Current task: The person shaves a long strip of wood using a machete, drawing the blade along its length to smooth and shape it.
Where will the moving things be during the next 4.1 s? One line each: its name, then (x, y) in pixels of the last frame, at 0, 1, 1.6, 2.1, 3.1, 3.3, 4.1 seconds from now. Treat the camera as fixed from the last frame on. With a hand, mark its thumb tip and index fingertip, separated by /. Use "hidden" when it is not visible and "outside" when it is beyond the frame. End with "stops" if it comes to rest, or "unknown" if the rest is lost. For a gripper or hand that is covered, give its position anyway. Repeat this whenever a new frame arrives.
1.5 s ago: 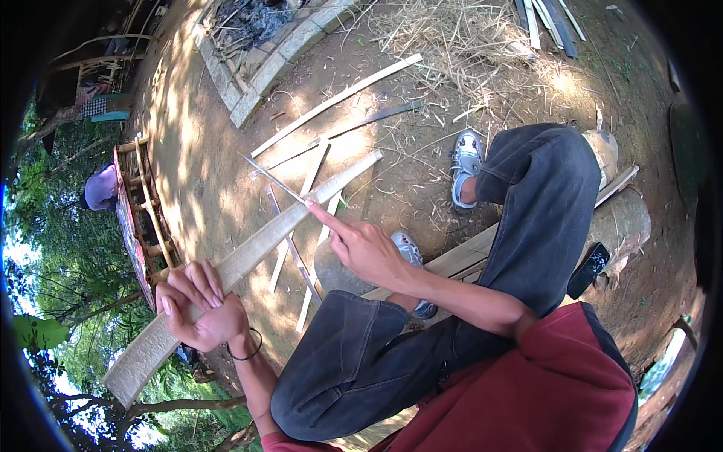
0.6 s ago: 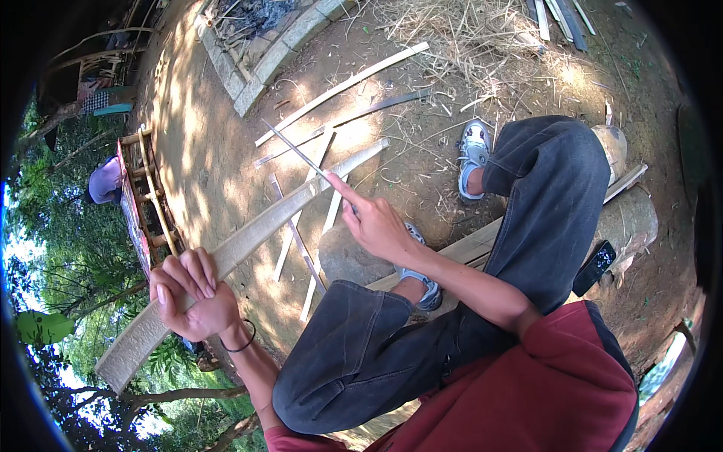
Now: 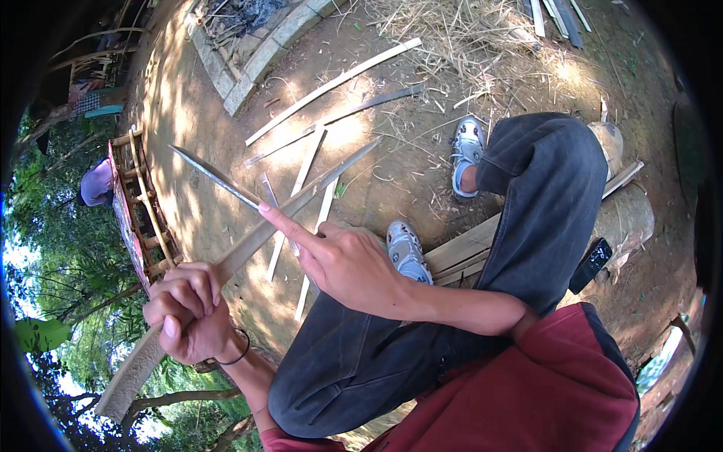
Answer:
long pale wood strip: (246, 246) (248, 258) (250, 268) (261, 262) (252, 244) (250, 245) (243, 247)
machete with red-brown handle: (255, 206) (247, 221) (300, 195) (332, 174) (322, 175) (325, 177) (335, 170)
left hand: (164, 322)/(184, 324) (178, 321)/(197, 324) (189, 317)/(206, 320) (191, 319)/(209, 322) (161, 303)/(184, 311) (158, 299)/(182, 307) (157, 299)/(176, 304)
right hand: (311, 254)/(275, 204) (309, 268)/(274, 216) (339, 240)/(313, 196) (354, 216)/(339, 172) (351, 211)/(336, 175) (353, 206)/(337, 175) (359, 197)/(346, 169)

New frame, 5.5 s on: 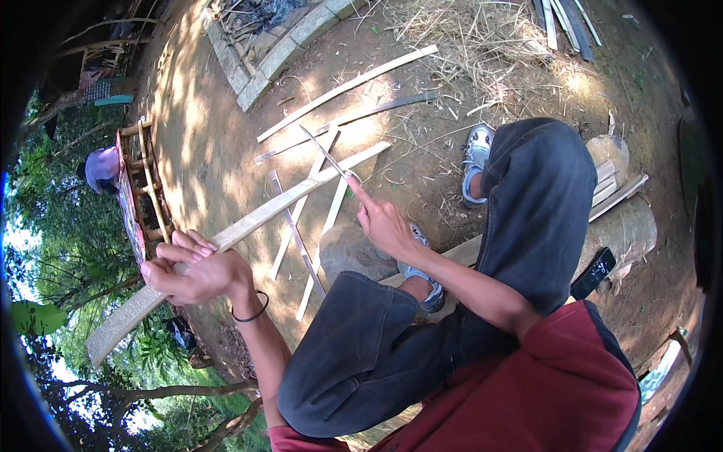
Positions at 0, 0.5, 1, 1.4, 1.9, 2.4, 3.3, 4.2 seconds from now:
machete with red-brown handle: (342, 173) (347, 170) (345, 171) (338, 175) (352, 171) (366, 167) (341, 170) (337, 174)
left hand: (144, 270)/(181, 273) (142, 265)/(174, 269) (145, 304)/(163, 265) (144, 304)/(167, 269) (146, 307)/(167, 269) (143, 302)/(164, 263) (142, 303)/(161, 264) (140, 310)/(157, 269)
right hand: (364, 210)/(353, 175) (365, 206)/(355, 173) (363, 206)/(354, 173) (362, 207)/(349, 177) (372, 202)/(363, 170) (378, 196)/(371, 166) (361, 201)/(349, 170) (357, 204)/(347, 172)

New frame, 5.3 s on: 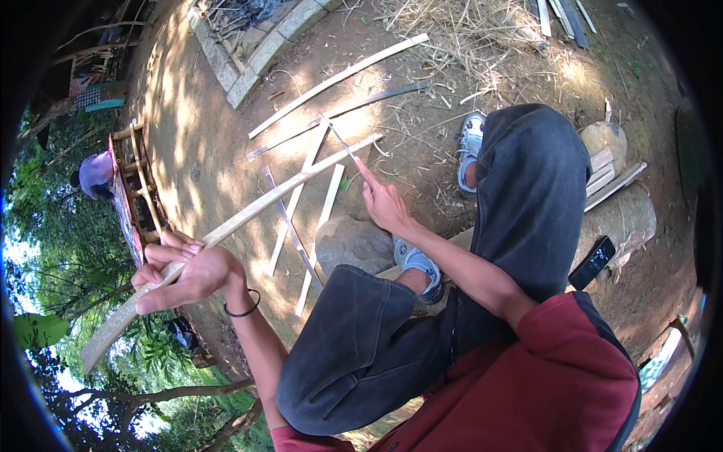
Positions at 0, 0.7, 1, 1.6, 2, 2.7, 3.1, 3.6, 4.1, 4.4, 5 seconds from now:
long pale wood strip: hidden (245, 216) (244, 215) (244, 207) (238, 193) (221, 182) (184, 192) (171, 195) (187, 157) (201, 177) (221, 92)
machete with red-brown handle: (355, 158) (368, 156) (370, 156) (387, 155) (371, 160) (424, 132) (426, 123) (411, 116) (440, 17) (392, 96) outside
right hand: (368, 188)/(361, 157) (380, 184)/(372, 155) (380, 183)/(375, 155) (396, 181)/(392, 155) (383, 187)/(378, 159) (422, 145)/(430, 115) (428, 140)/(431, 108) (415, 136)/(415, 99) (444, 41)/(440, 2) (402, 115)/(394, 78) (383, 5)/outside

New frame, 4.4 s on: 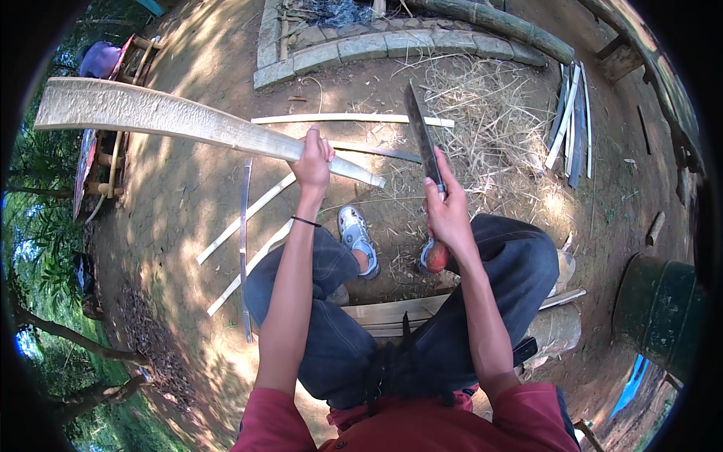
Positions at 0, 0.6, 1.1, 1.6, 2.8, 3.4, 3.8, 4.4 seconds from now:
long pale wood strip: (226, 130) (294, 67) (295, 14) outside (309, 14) (334, 44) (337, 47) (342, 45)
machete with red-brown handle: (430, 165) (480, 81) (423, 70) (421, 74) (383, 79) (377, 84) (375, 84) (381, 82)
left hand: (314, 123)/(315, 150) (272, 27)/(275, 41) (315, 5)/(317, 11) outside/(319, 6) (313, 3)/(318, 21) (304, 10)/(312, 18) (309, 11)/(314, 21) (315, 9)/(322, 11)
right hand: (430, 184)/(439, 152) (481, 101)/(473, 70) (433, 79)/(425, 65) (432, 83)/(419, 69) (394, 97)/(388, 78) (386, 104)/(383, 86) stops

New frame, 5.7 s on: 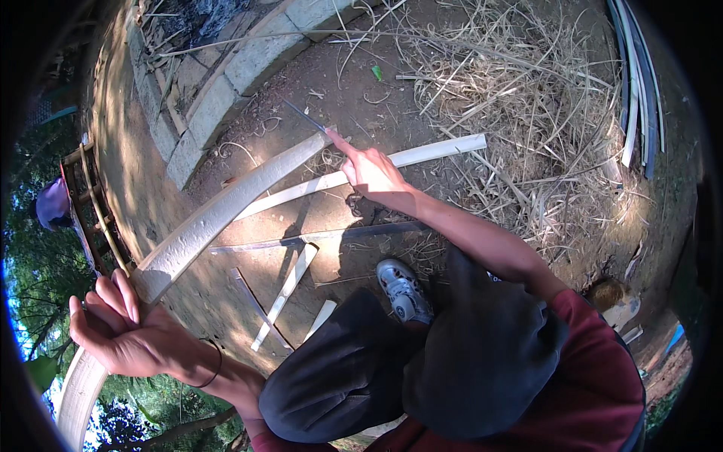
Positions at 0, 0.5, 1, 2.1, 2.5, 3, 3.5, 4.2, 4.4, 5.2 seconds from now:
machete with red-brown handle: (324, 130) (310, 141) (321, 138) (332, 155) (346, 148) (338, 156) (356, 158) (349, 162) (327, 172) (314, 168)
left hand: (71, 307)/(87, 310) (72, 307)/(87, 309) (68, 291)/(85, 298) (70, 284)/(95, 311) (68, 289)/(93, 313) (66, 288)/(91, 311) (69, 283)/(98, 313) (73, 287)/(100, 315) (79, 321)/(102, 318) (89, 389)/(99, 313)
right hand: (348, 170)/(331, 132) (346, 179)/(329, 137) (350, 178)/(336, 140) (364, 192)/(345, 154) (371, 182)/(355, 145) (373, 192)/(353, 156) (382, 190)/(363, 153) (379, 200)/(362, 160) (362, 209)/(343, 168) (355, 205)/(332, 165)

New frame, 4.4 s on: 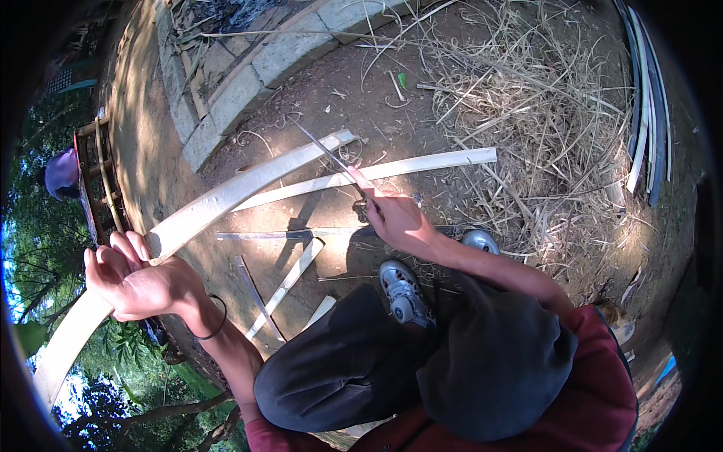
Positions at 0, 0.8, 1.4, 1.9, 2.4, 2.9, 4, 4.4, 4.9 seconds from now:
long pale wood strip: (173, 233) (177, 226) (181, 213) (180, 217) (115, 198) (83, 235) (151, 283) (155, 275) (158, 279)
machete with red-brown handle: (345, 167) (332, 163) (349, 146) (345, 150) (358, 135) (339, 132) (336, 153) (321, 154) (321, 151)
left hand: (83, 275)/(108, 275) (83, 339)/(107, 268) (79, 325)/(103, 253) (83, 337)/(103, 257) (78, 179)/(116, 194) (103, 195)/(133, 199) (123, 261)/(169, 295) (117, 259)/(160, 288) (119, 265)/(162, 293)
right hand: (375, 207)/(360, 165) (367, 203)/(350, 162) (366, 185)/(355, 150) (368, 194)/(357, 153) (385, 156)/(361, 123) (345, 153)/(331, 109) (353, 202)/(351, 153) (340, 206)/(335, 154) (343, 197)/(337, 149)

